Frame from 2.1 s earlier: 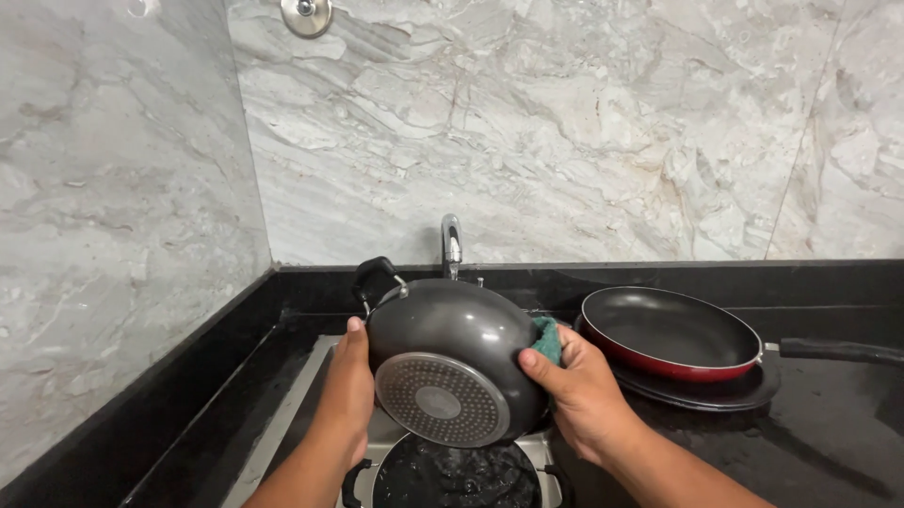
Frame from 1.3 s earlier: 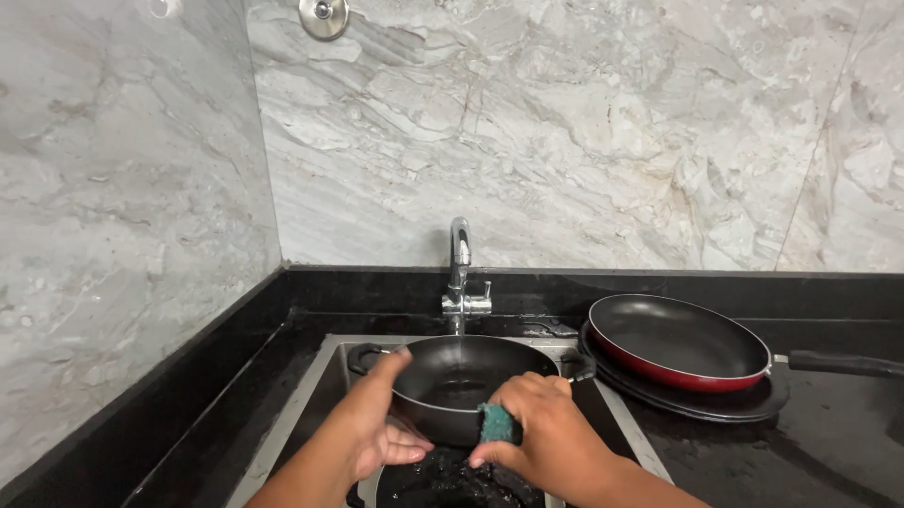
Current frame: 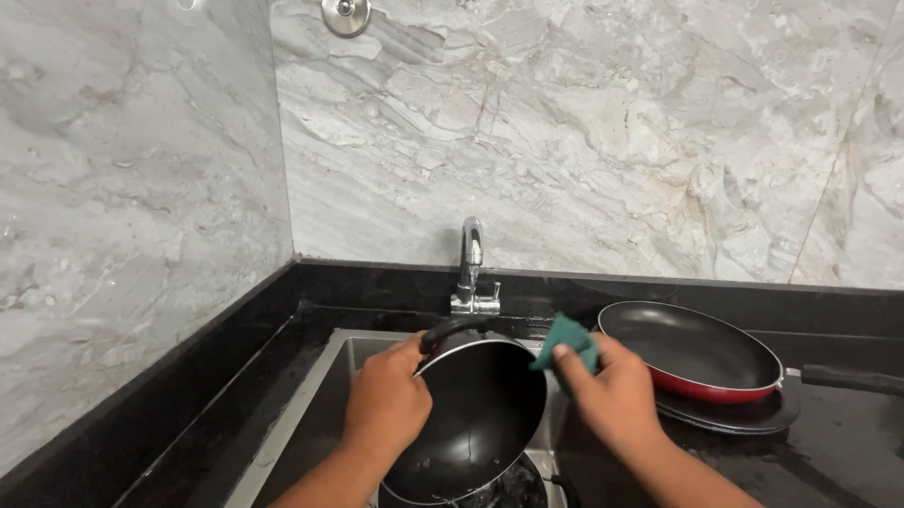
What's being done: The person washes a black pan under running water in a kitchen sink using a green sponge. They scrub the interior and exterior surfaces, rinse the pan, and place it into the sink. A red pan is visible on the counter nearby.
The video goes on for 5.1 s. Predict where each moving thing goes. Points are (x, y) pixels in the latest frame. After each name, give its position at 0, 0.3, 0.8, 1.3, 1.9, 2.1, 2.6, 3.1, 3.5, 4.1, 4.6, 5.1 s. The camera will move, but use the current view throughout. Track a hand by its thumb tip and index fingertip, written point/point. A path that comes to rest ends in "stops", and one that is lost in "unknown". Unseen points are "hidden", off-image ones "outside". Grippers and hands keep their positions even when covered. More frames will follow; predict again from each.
black two-handled pan: (466, 418) (476, 412) (478, 402) (491, 374) (500, 377) (493, 380) (475, 379) (465, 368) (478, 370) (476, 346) (462, 319) (498, 332)
green sponge: (566, 344) (559, 352) (554, 361) (561, 432) (547, 394) (542, 380) (528, 341) (540, 362) (549, 361) (554, 388) (563, 367) (615, 348)
left hand: (409, 375)/(434, 329) (419, 374)/(449, 338) (415, 367)/(449, 325) (410, 346)/(427, 302) (456, 345)/(443, 316) (448, 339)/(434, 321) (445, 355)/(434, 318) (429, 356)/(428, 313) (444, 357)/(445, 318) (399, 311)/(387, 291) (367, 306)/(361, 292) (374, 324)/(406, 334)
right hand: (555, 354)/(561, 356) (560, 360)/(551, 353) (533, 384)/(533, 350) (550, 377)/(544, 383) (571, 369)/(574, 361) (558, 380)/(564, 375) (534, 398)/(532, 331) (532, 400)/(526, 327) (532, 393)/(536, 336) (542, 392)/(550, 396) (560, 359)/(551, 367) (609, 336)/(601, 333)

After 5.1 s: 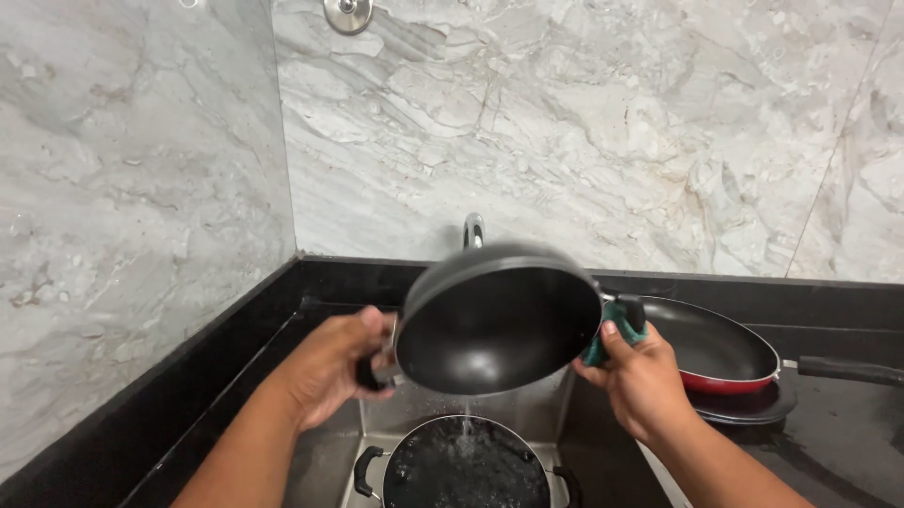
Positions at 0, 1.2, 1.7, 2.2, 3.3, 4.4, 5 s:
black two-handled pan: (497, 320) (476, 394) (467, 351) (463, 345) (503, 414) (468, 381) (482, 387)
green sponge: (613, 336) (581, 346) (588, 331) (579, 335) (579, 360) (568, 377) (580, 364)
left hand: (374, 312)/(406, 322) (417, 340)/(407, 345) (386, 317)/(385, 329) (380, 316)/(381, 331) (442, 365)/(435, 355) (394, 356)/(405, 385) (413, 378)/(406, 406)
right hand: (608, 324)/(600, 322) (563, 339)/(560, 341) (574, 335)/(567, 331) (584, 325)/(564, 317) (573, 371)/(572, 358) (552, 393)/(555, 404) (566, 379)/(575, 397)

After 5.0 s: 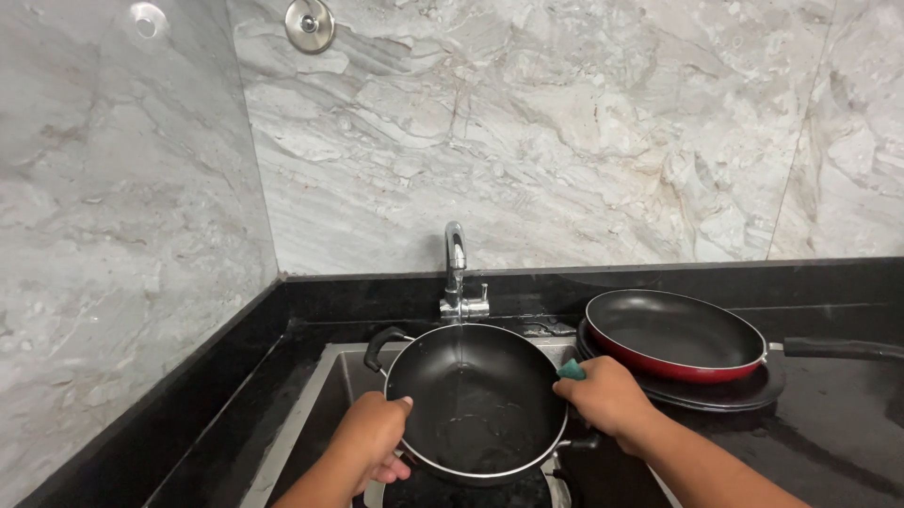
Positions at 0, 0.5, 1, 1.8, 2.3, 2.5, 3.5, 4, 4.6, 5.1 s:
black two-handled pan: (475, 402) (479, 411) (489, 414) (480, 407) (486, 414) (487, 421) (493, 414) (492, 403) (491, 379) (476, 358)
green sponge: (571, 371) (571, 374) (574, 365) (569, 381) (573, 376) (572, 381) (576, 387) (577, 365) (586, 350) (586, 369)
left hand: (405, 399)/(400, 428) (390, 434)/(392, 448) (414, 452)/(415, 466) (397, 418)/(407, 415) (406, 423)/(420, 434) (407, 429)/(419, 441) (411, 416)/(408, 433) (405, 425)/(409, 434) (426, 379)/(412, 404) (358, 341)/(415, 405)
right hand: (557, 388)/(568, 404) (557, 390)/(572, 409) (566, 383)/(581, 389) (561, 397)/(575, 400) (561, 393)/(581, 401) (560, 396)/(579, 403) (566, 400)/(585, 402) (566, 379)/(579, 383) (569, 354)/(568, 331) (561, 372)/(561, 337)

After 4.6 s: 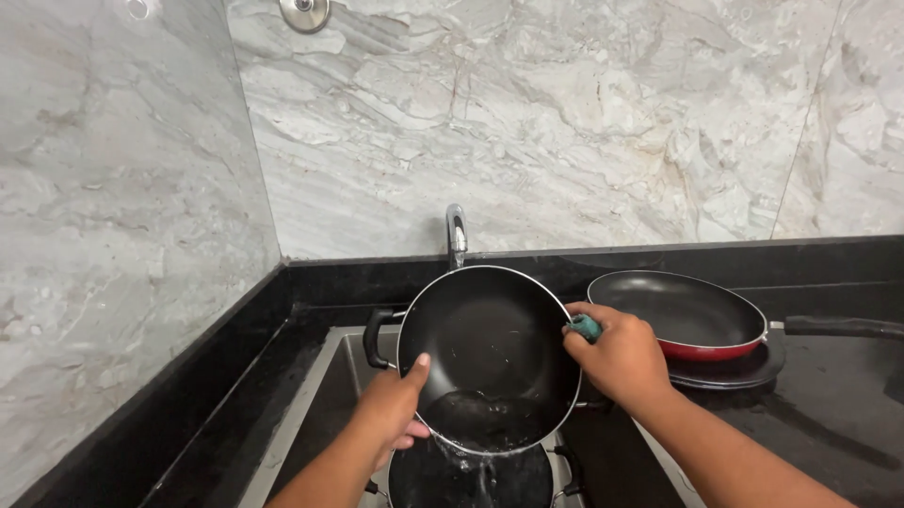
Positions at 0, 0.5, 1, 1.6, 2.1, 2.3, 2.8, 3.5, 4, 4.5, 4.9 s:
black two-handled pan: (489, 360) (472, 339) (466, 351) (450, 364) (454, 377) (463, 383) (461, 405) (488, 396) (483, 376) (456, 352) (452, 358)
green sponge: (583, 329) (583, 347) (565, 378) (550, 397) (560, 378) (557, 376) (471, 370) (515, 343) (540, 323) (552, 337) (561, 346)
left hand: (424, 361)/(411, 386) (354, 325)/(414, 387) (370, 325)/(408, 338) (348, 323)/(376, 305) (385, 340)/(404, 311) (418, 354)/(433, 329) (441, 368)/(445, 348) (453, 391)/(461, 362) (409, 360)/(440, 333) (367, 331)/(385, 305) (345, 336)/(368, 311)
right hand: (567, 333)/(566, 310) (558, 350)/(558, 315) (559, 401)/(530, 316) (535, 416)/(513, 327) (543, 381)/(542, 343) (551, 373)/(553, 339) (482, 402)/(474, 350) (526, 349)/(502, 343) (556, 323)/(517, 322) (553, 332)/(521, 347) (547, 352)/(524, 370)

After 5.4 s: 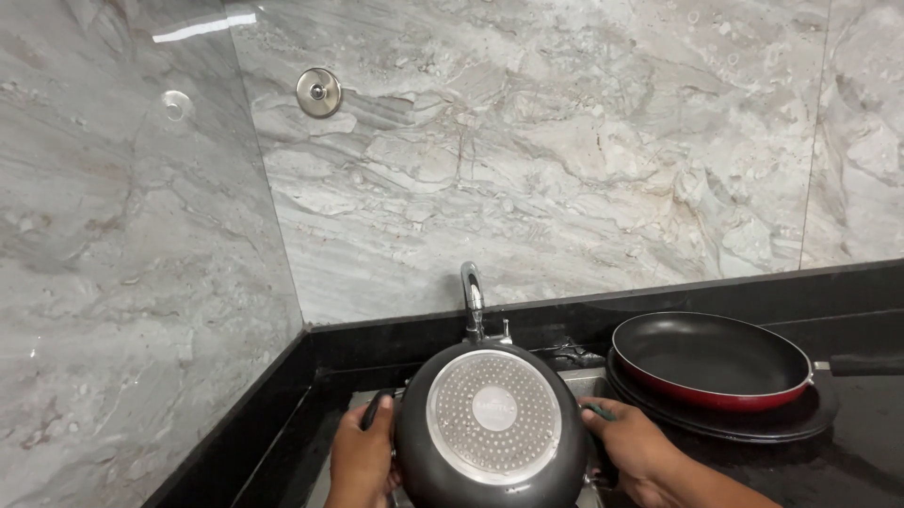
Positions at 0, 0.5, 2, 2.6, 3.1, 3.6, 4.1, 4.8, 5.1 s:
black two-handled pan: (490, 428) (502, 432) (511, 430) (510, 432) (510, 427) (498, 451) (498, 456) (483, 436) (490, 426)
green sponge: (603, 412) (605, 410) (612, 391) (607, 393) (612, 381) (589, 395) (587, 383) (529, 391) (566, 388)
left hand: (383, 397)/(382, 409) (394, 433)/(400, 437) (417, 410)/(409, 438) (418, 401)/(409, 425) (416, 403)/(405, 427) (400, 374)/(378, 358) (454, 386)/(443, 430) (442, 381)/(433, 431) (420, 378)/(433, 430)
right hand: (585, 412)/(570, 410) (604, 429)/(592, 399) (610, 410)/(593, 378) (600, 408)/(589, 383) (597, 386)/(585, 370) (577, 393)/(565, 385) (577, 394)/(561, 377) (526, 437)/(525, 360) (556, 401)/(548, 369)

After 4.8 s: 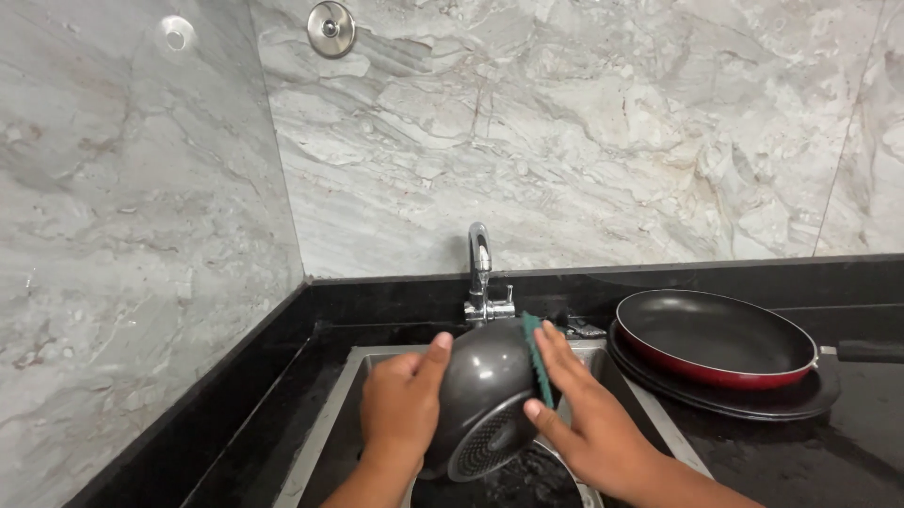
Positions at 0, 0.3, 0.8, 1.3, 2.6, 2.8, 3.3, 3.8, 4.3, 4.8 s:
black two-handled pan: (487, 401) (495, 392) (491, 347) (513, 364) (495, 394) (494, 398) (516, 391) (525, 416) (484, 402) (503, 415)
green sponge: (538, 360) (573, 361) (576, 408) (620, 357) (570, 398) (551, 420) (562, 441) (590, 368) (582, 375) (596, 370)
left hand: (450, 343)/(437, 392) (428, 339)/(437, 391) (373, 327)/(411, 335) (399, 339)/(417, 338) (429, 357)/(454, 366) (429, 347)/(434, 376) (438, 388)/(446, 381) (439, 388)/(443, 360) (415, 352)/(417, 335) (477, 383)/(483, 351)
right hand: (532, 404)/(536, 328) (563, 372)/(556, 341) (593, 347)/(551, 352) (585, 357)/(581, 337) (524, 455)/(556, 368) (518, 465)/(537, 384) (544, 477)/(533, 419) (565, 374)/(570, 349) (566, 380)/(562, 355) (595, 360)/(587, 350)

